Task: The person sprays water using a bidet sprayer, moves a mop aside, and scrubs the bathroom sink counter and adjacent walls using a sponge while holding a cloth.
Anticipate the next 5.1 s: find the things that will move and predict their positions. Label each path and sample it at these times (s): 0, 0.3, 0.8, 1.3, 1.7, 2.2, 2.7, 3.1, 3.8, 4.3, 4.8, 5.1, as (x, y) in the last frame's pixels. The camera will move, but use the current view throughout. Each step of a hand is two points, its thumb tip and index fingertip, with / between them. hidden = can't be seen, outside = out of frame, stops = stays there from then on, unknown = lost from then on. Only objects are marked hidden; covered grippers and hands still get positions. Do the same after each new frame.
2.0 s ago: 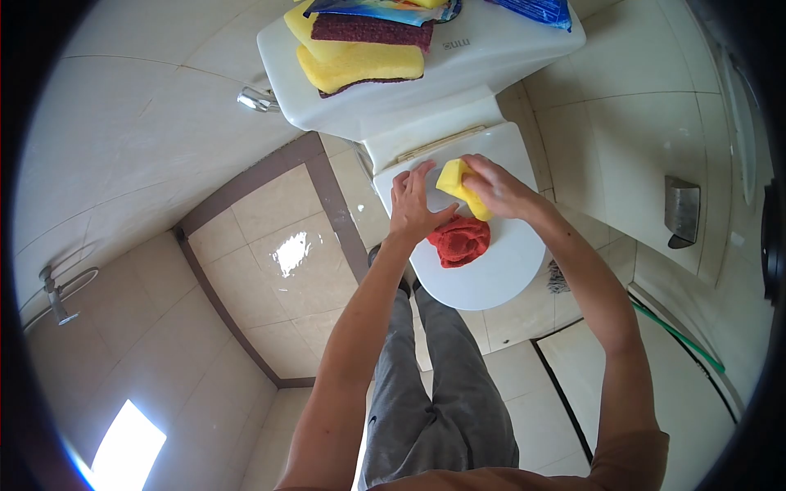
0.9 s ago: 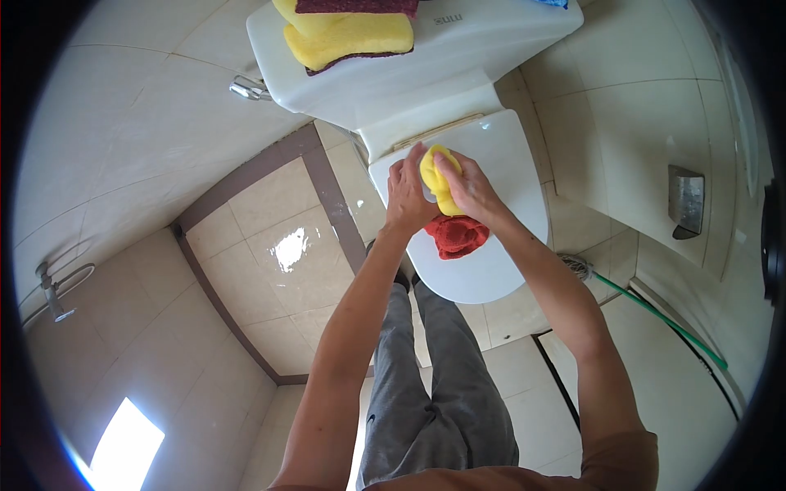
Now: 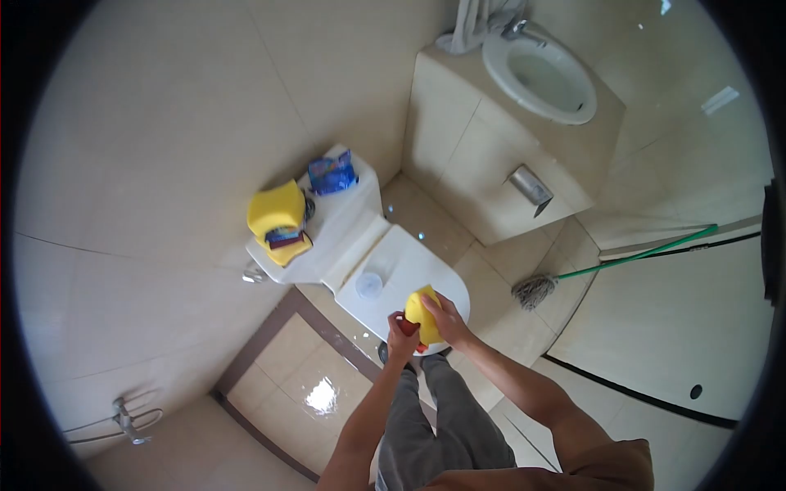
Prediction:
yellow sponge: (424, 314) (504, 304) (600, 227) (539, 82) (491, 43) (460, 53) (461, 60) (495, 58) (489, 87) (544, 131) (589, 150) (579, 146)
red cloth: (409, 329) (453, 313) (548, 253) (562, 202) (527, 176) (526, 162) (533, 162) (532, 161) (550, 169) (575, 169) (602, 172) (609, 175)
left hand: (418, 327)/(404, 315) (457, 319)/(450, 305) (557, 258)/(544, 244) (577, 206)/(556, 194) (538, 177)/(519, 174) (537, 162)/(517, 159) (543, 162)/(523, 160) (542, 162)/(522, 159) (561, 168)/(542, 166) (587, 170)/(568, 165) (615, 174)/(595, 168) (623, 176)/(604, 170)
right hand: (425, 296)/(415, 299) (518, 286)/(501, 283) (603, 220)/(593, 205) (537, 86)/(543, 65) (490, 50)/(487, 34) (463, 58)/(457, 47) (467, 68)/(462, 55) (501, 65)/(494, 51) (490, 93)/(485, 79) (550, 143)/(545, 128) (588, 175)/(584, 160) (580, 158)/(581, 144)

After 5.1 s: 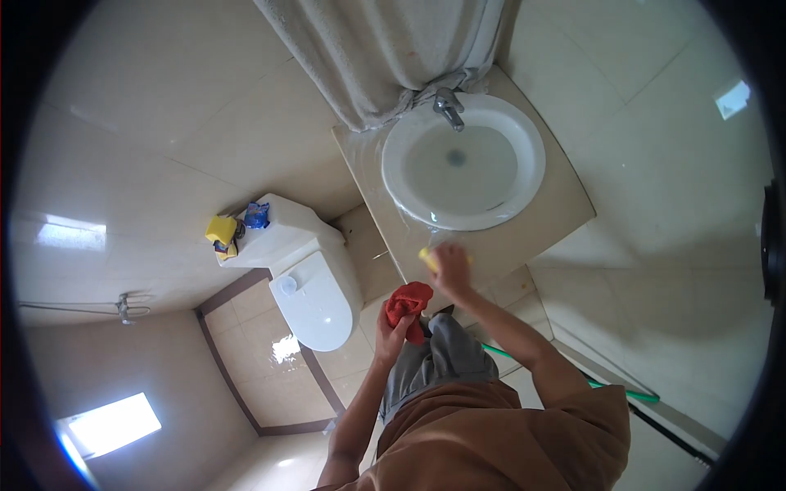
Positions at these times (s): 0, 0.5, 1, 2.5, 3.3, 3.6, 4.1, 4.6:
yellow sponge: (435, 257) (440, 269) (451, 259) (534, 174) (420, 220) (369, 150) (370, 220) (501, 239)
red cloth: (408, 304) (418, 326) (454, 329) (532, 264) (475, 279) (433, 284) (416, 304) (433, 279)
left hand: (411, 314)/(404, 298) (420, 337)/(413, 315) (455, 341)/(447, 322) (538, 272)/(522, 260) (481, 288)/(464, 276) (440, 294)/(425, 284) (420, 314)/(406, 300) (438, 293)/(426, 272)
right hand: (430, 268)/(435, 256) (440, 279)/(443, 269) (452, 265)/(456, 253) (536, 184)/(539, 172) (426, 228)/(420, 220) (375, 154)/(370, 146) (377, 226)/(369, 219) (506, 252)/(501, 239)

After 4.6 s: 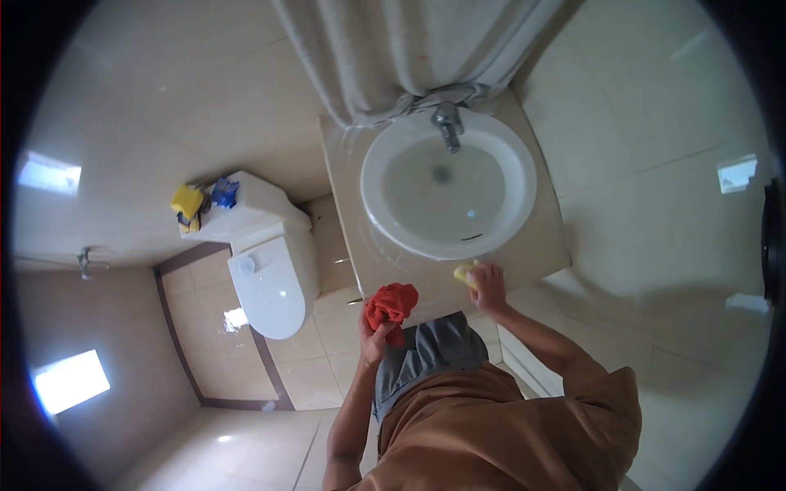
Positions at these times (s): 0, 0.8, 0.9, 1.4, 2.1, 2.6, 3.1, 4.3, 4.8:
yellow sponge: (469, 273) (531, 181) (526, 160) (484, 121) (509, 139) (505, 106) (536, 207) (419, 227) (420, 249)
red cloth: (391, 307) (489, 262) (492, 259) (500, 261) (492, 261) (489, 264) (501, 271) (454, 313) (426, 317)
left hand: (393, 323)/(385, 298) (493, 274)/(479, 253) (496, 270)/(482, 251) (504, 271)/(489, 253) (496, 270)/(482, 254) (494, 274)/(480, 258) (505, 282)/(492, 263) (455, 323)/(445, 302) (426, 330)/(416, 308)
right hand: (472, 286)/(470, 272) (527, 185)/(536, 181) (525, 163)/(532, 159) (482, 123)/(488, 114) (507, 144)/(514, 136) (504, 111)/(507, 104) (534, 214)/(541, 205) (419, 238)/(423, 226) (426, 253)/(419, 245)

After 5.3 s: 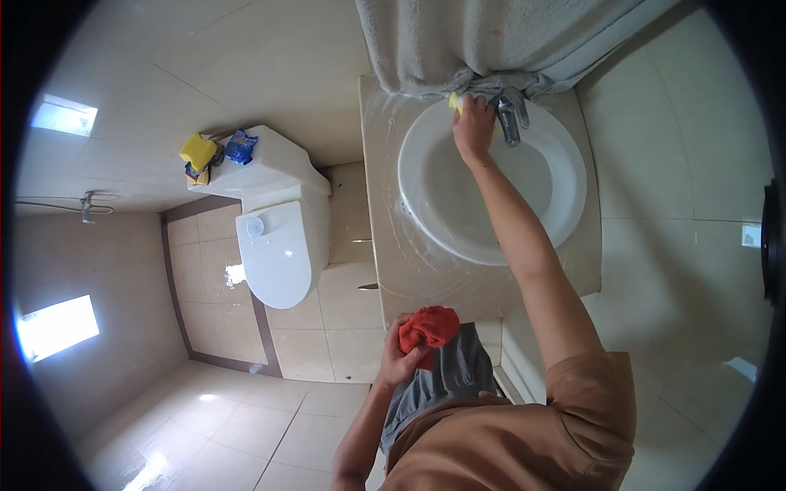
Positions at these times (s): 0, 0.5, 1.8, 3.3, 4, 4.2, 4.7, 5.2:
yellow sponge: (458, 104) (469, 257) (526, 128) (367, 94) (411, 293) (505, 295) (575, 237) (567, 100)
red cloth: (429, 329) (440, 319) (535, 277) (406, 333) (438, 361) (463, 359) (521, 338) (522, 322)
left hand: (428, 346)/(419, 319) (441, 335)/(431, 307) (538, 292)/(525, 271) (410, 346)/(397, 326) (435, 376)/(431, 349) (458, 373)/(461, 346) (519, 352)/(517, 327) (523, 334)/(515, 313)
right hand: (455, 111)/(462, 101) (471, 265)/(470, 251) (523, 134)/(524, 126) (368, 102)/(367, 90) (414, 304)/(408, 292) (504, 302)/(507, 292) (570, 243)/(585, 232) (563, 102)/(567, 94)

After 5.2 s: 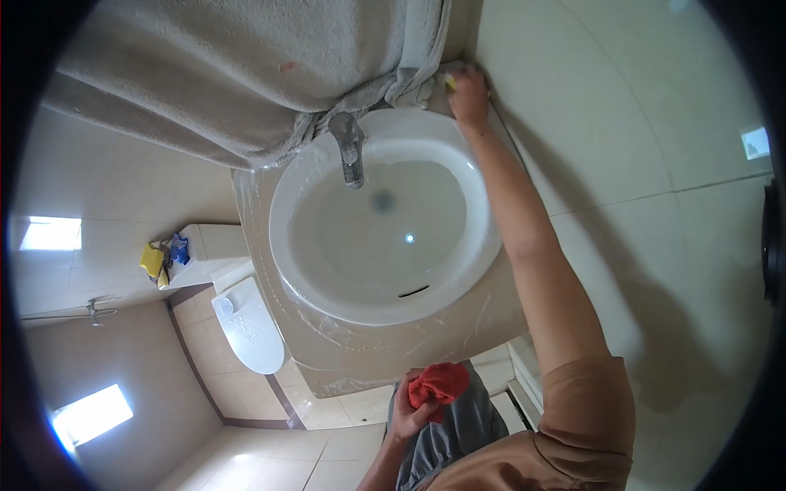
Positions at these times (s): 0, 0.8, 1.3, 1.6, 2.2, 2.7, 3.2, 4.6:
yellow sponge: (453, 82) (503, 266) (495, 312) (378, 366) (257, 315) (238, 265) (240, 183) (270, 265)
red cloth: (438, 385) (456, 412) (451, 423) (404, 436) (301, 425) (256, 392) (282, 373) (269, 400)
left hand: (439, 401)/(429, 376) (454, 428)/(449, 400) (452, 437)/(444, 412) (407, 449)/(395, 428) (302, 437)/(297, 415) (256, 402)/(255, 382) (282, 383)/(281, 366) (269, 409)/(264, 393)
right hand: (449, 87)/(450, 75) (496, 278)/(508, 267) (492, 318)/(502, 309) (385, 373)/(378, 365) (262, 319)/(255, 311) (240, 264)/(232, 255) (246, 205)/(248, 200) (273, 293)/(274, 284)

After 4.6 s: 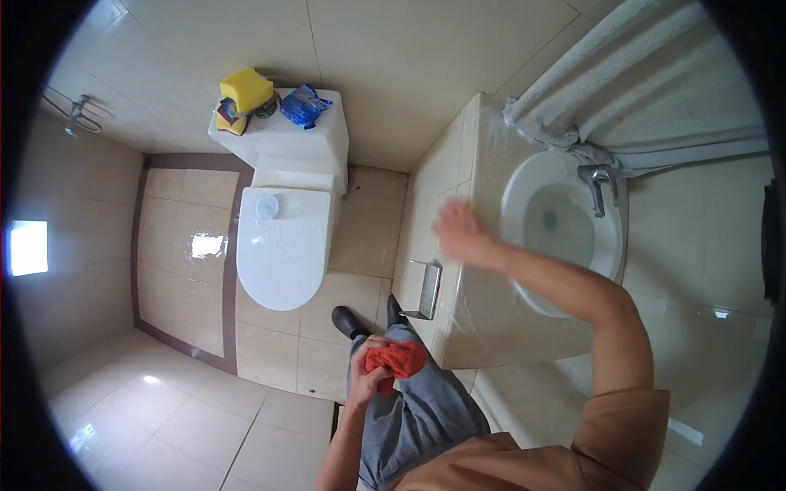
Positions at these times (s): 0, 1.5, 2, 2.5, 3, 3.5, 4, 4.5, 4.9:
yellow sponge: (463, 211) (366, 188) (462, 119) (445, 139) (437, 163) (431, 181) (440, 156) (459, 125) (477, 113)
red cloth: (395, 361) (414, 254) (454, 232) (451, 225) (449, 222) stops
left hand: (390, 372)/(388, 350) (371, 192)/(370, 176) (466, 126)/(454, 108) (449, 143)/(445, 140) (439, 166)/(438, 160) (430, 187)/(430, 178) (440, 166)/(436, 155) (457, 135)/(453, 119) (475, 125)/(472, 108)
right hand: (445, 239)/(446, 230) (422, 253)/(433, 227) (463, 231)/(464, 214) (452, 226)/(461, 218) (450, 223)/(464, 216) (451, 226)/(464, 218) (444, 223)/(457, 220) stops

